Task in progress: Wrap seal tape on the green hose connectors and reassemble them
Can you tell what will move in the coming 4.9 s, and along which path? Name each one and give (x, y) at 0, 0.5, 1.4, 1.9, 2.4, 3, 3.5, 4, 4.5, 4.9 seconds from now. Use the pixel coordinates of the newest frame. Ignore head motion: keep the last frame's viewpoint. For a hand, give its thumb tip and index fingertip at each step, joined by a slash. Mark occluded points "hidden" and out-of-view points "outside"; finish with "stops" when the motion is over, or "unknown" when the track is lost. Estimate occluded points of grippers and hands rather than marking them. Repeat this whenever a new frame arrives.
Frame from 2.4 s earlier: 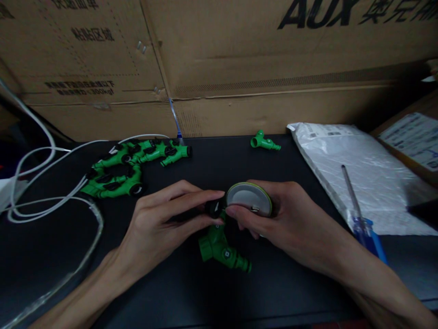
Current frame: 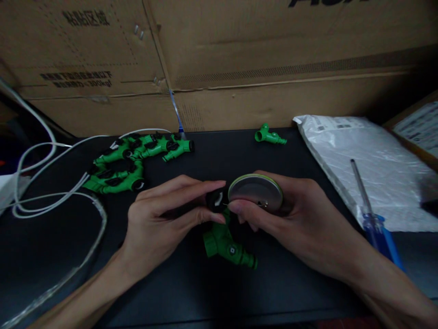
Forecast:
round pin badge: (255, 193) (254, 190) (250, 192) (285, 204) (296, 201) (301, 201) (371, 244) (330, 263) (280, 286) (274, 293)
black threaded adapter ring: (217, 199) (208, 193) (210, 190) (235, 216) (244, 204) (263, 206) (276, 221) stops
small white washer: (218, 199) (211, 193) hidden hidden (251, 206) (247, 206) stops
green Y-shaped hose connector: (224, 242) (224, 242) (224, 242) (224, 242) (224, 242) (224, 242) (224, 242) (224, 242) (219, 252) (206, 264)
large white washer: hidden hidden hidden hidden hidden hidden hidden hidden (209, 252) (200, 260)
left hand: (220, 210)/(229, 183) (217, 206)/(214, 177) (219, 202)/(228, 197) (253, 219)/(256, 214) (253, 212)/(254, 207) (261, 203)/(268, 194) (265, 189)/(270, 186) (254, 207)/(251, 194) (217, 262)/(213, 238) (202, 270)/(207, 243)
right hand: (226, 208)/(232, 212) (219, 216)/(232, 213) (226, 206)/(220, 194) (263, 222)/(251, 212) (280, 211)/(270, 207) (279, 208)/(275, 208) (336, 235)/(319, 210) unknown

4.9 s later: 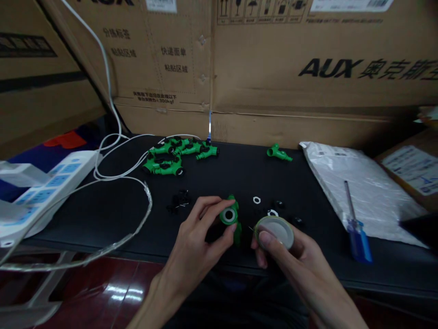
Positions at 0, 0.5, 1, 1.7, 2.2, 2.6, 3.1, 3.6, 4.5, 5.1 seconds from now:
round pin badge: (274, 233) (262, 225) (280, 230) (274, 230) (271, 232) (269, 230) (270, 231) (267, 228) (271, 225) (276, 228)
large white washer: (229, 215) (236, 215) (239, 223) (242, 227) hidden hidden hidden (242, 229) stops
left hand: (228, 223)/(235, 203) (236, 226)/(239, 207) (235, 232)/(236, 214) (232, 230)/(243, 217) (232, 231)/(244, 220) (232, 230)/(243, 220) (234, 231)/(243, 219) (233, 232)/(242, 221) (232, 240)/(239, 226) (232, 238)/(240, 223)
right hand: (257, 229)/(254, 243) (249, 223)/(246, 232) (258, 230)/(261, 242) (257, 231)/(260, 242) (256, 232)/(264, 246) (256, 232)/(263, 246) (257, 233)/(259, 243) (254, 231)/(253, 237) (253, 230)/(257, 239) (255, 233)/(261, 242)

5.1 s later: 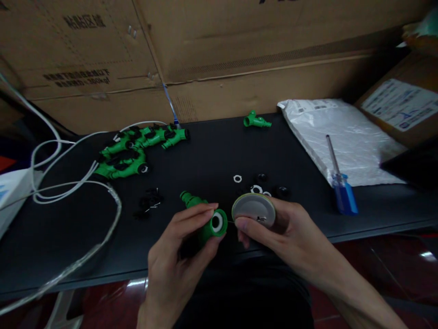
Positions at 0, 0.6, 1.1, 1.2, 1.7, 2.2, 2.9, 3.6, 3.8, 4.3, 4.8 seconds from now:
round pin badge: (254, 211) (253, 212) (250, 214) (249, 215) (243, 213) (245, 206) (257, 205) (265, 213) (264, 216) (276, 216) (350, 191)
green Y-shaped hose connector: (207, 219) (207, 222) (207, 223) (207, 224) (207, 229) (207, 233) (218, 217) (230, 217) (229, 218) (242, 216) (300, 195)
large white washer: (216, 222) (216, 224) (219, 225) (220, 225) (221, 228) (217, 233) (216, 229) (214, 232) (214, 232) (213, 234) (232, 191)
left hand: (212, 232)/(212, 217) (212, 233)/(214, 217) (214, 233)/(216, 220) (214, 233)/(218, 221) (215, 238)/(218, 226) (215, 243)/(212, 226) (220, 240)/(212, 215) (229, 239)/(229, 239) (229, 242)/(229, 241) (221, 240)/(217, 242) (233, 194)/(239, 180)
right hand: (231, 223)/(239, 232) (237, 220)/(238, 230) (235, 221)/(232, 226) (234, 223)/(234, 229) (231, 222)/(233, 227) (226, 232)/(237, 230) (244, 207)/(232, 198) (243, 223)/(241, 224) (240, 228)/(240, 228) (259, 224)/(257, 222) (332, 184)/(320, 189)

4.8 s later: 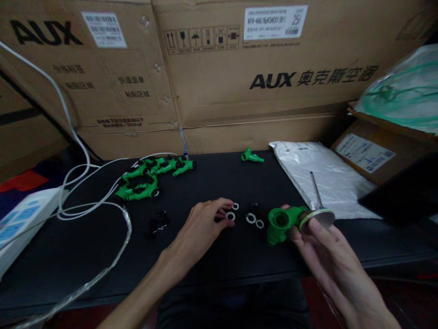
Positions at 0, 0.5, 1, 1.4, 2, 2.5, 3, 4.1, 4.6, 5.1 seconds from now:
round pin badge: (317, 220) (271, 205) (253, 166) (238, 175) (239, 181) (240, 181) (240, 181) (239, 181) (238, 182) (237, 184)
green Y-shaped hose connector: (283, 222) (245, 210) (223, 186) (214, 198) (216, 202) (213, 205) (213, 205) (212, 208) (211, 211) (208, 208)
left hand: (231, 220)/(237, 207) (249, 224)/(251, 198) (230, 183)/(232, 172) (222, 178)/(227, 183) (222, 182)/(225, 182) (221, 180)/(224, 185) (222, 180)/(222, 191) (221, 180)/(224, 185) (221, 181)/(224, 188) (222, 183)/(222, 188)
right hand: (304, 214)/(298, 218) (262, 205)/(258, 208) (240, 169)/(246, 179) (226, 182)/(230, 182) (225, 189)/(229, 186) (222, 187)/(230, 190) (219, 184)/(229, 190) (221, 184)/(228, 192) (220, 186)/(227, 191) (218, 188)/(223, 192)

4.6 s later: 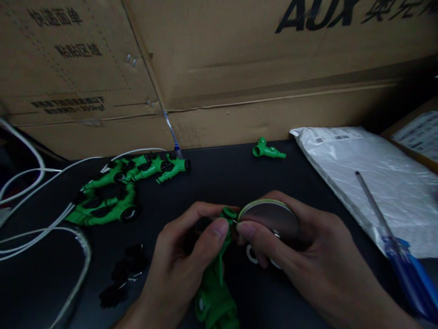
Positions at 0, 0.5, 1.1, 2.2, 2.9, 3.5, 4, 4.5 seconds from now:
round pin badge: (268, 221) (264, 224) (265, 226) (261, 220) (261, 224) (257, 221) (255, 257) (263, 217)
green Y-shaped hose connector: (213, 279) (206, 284) (203, 285) (209, 265) (202, 285) (196, 254) (195, 242) (208, 226)
left hand: (231, 213)/(234, 214) (234, 221)/(231, 221) (233, 225)/(237, 221) (225, 209)/(231, 211) (231, 218)/(236, 214) (214, 193)/(218, 200) (195, 184)/(199, 191) (195, 177)/(185, 200)
right hand: (229, 226)/(244, 239) (226, 230)/(236, 241) (228, 231)/(237, 242) (228, 220)/(237, 236) (220, 229)/(238, 240) (220, 225)/(234, 237) (223, 266)/(215, 272) (234, 221)/(232, 224)

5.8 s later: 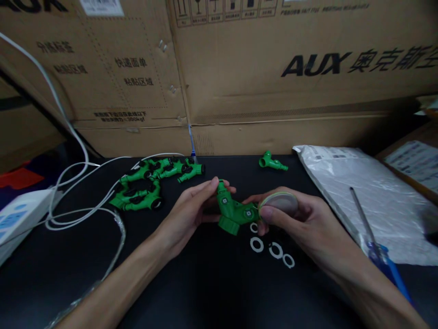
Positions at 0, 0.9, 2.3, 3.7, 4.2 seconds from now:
round pin badge: (279, 207) (260, 207) (263, 212) (264, 214) (267, 221)
green Y-shaped hose connector: (233, 214) (223, 238) stops
left hand: (223, 179)/(232, 186) (238, 207)/(235, 214) (237, 211)/(229, 219) (242, 211)/(245, 211) (235, 213)/(236, 211)
right hand: (255, 209)/(254, 214) (239, 213)/(246, 220) (235, 217)/(251, 231) (239, 214)/(245, 230) (238, 216)/(245, 239)

